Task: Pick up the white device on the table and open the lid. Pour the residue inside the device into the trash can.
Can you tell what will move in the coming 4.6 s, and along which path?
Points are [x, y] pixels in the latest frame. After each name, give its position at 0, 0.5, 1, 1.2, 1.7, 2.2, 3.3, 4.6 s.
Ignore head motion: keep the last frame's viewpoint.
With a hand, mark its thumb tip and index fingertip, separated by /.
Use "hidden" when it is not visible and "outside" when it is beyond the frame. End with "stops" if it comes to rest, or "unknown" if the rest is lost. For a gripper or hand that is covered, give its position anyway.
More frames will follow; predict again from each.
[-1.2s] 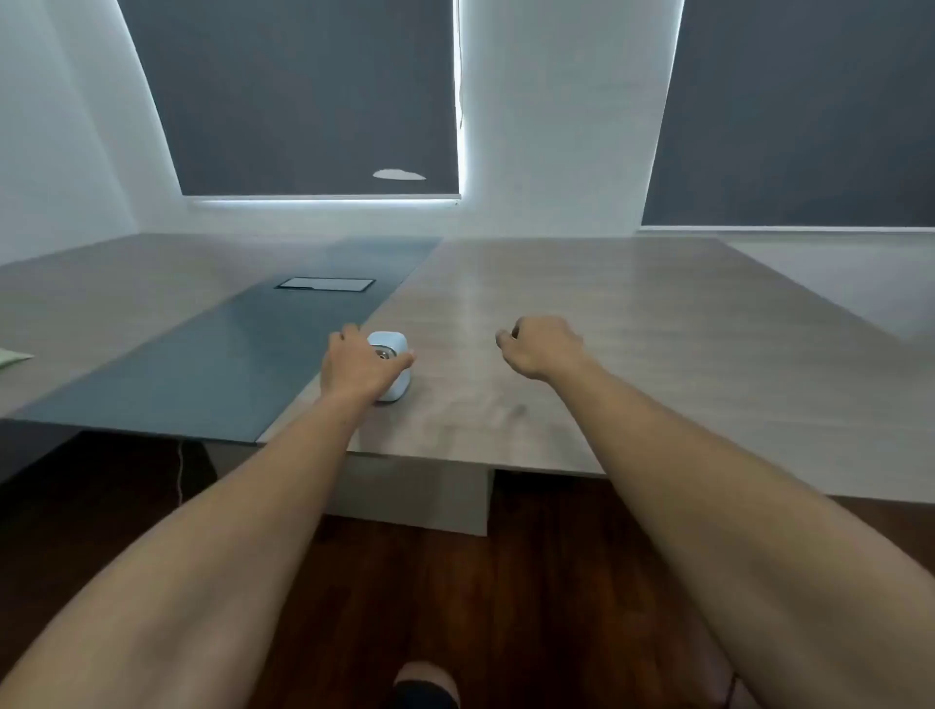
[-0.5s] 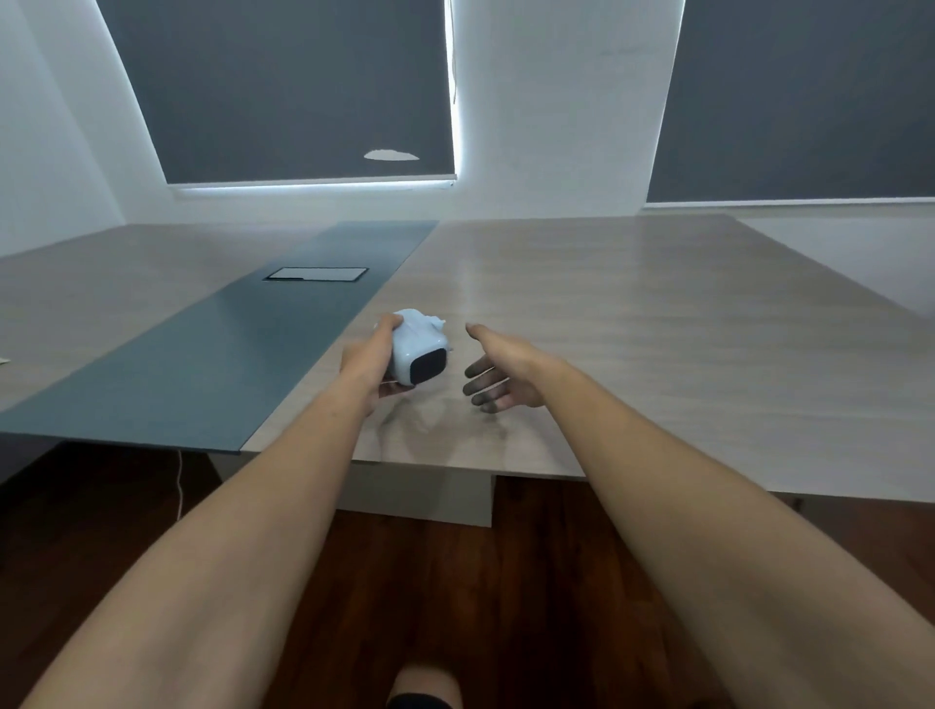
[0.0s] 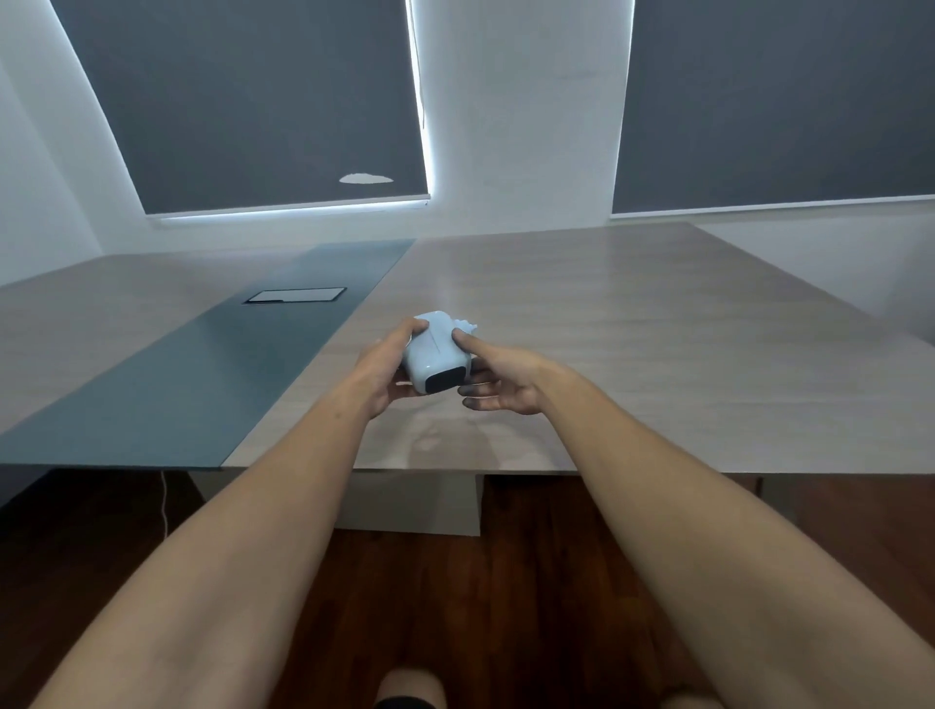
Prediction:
pale blue pencil sharpener: [437, 354] [464, 352] [482, 376] [483, 377] [488, 400] stops
translucent blue shavings drawer (lid): [462, 365] [531, 353] [574, 372] [593, 371] [839, 390] outside outside outside
left hand: [429, 326]/[431, 340] [460, 332]/[452, 335] [488, 376]/[456, 348] [500, 362]/[454, 339] [727, 325]/[679, 309] outside outside outside
right hand: [451, 333]/[453, 372] [543, 333]/[544, 349] [581, 376]/[586, 363] [602, 379]/[609, 362] [871, 387]/[879, 380] outside outside outside

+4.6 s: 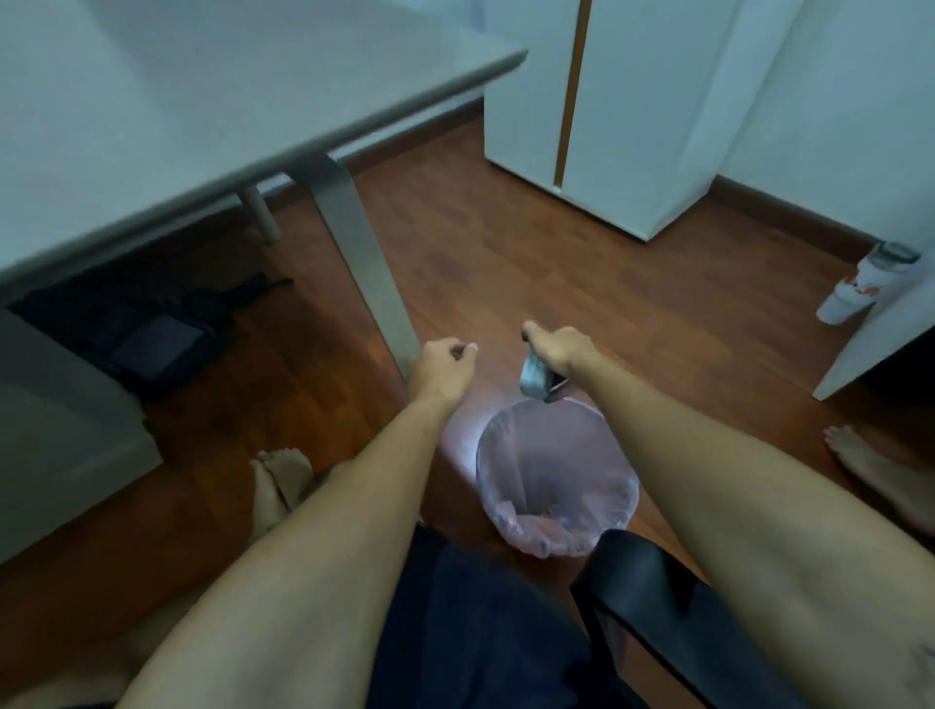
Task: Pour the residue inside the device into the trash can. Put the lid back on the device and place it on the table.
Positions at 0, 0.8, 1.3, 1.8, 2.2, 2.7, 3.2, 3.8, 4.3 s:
translucent blue shavings drawer (lid): [541, 374] [16, 35] outside outside outside outside outside outside hidden
left hand: [473, 344]/[474, 357] outside outside outside outside outside outside outside outside
right hand: [520, 328]/[533, 366] outside outside outside outside outside outside outside outside

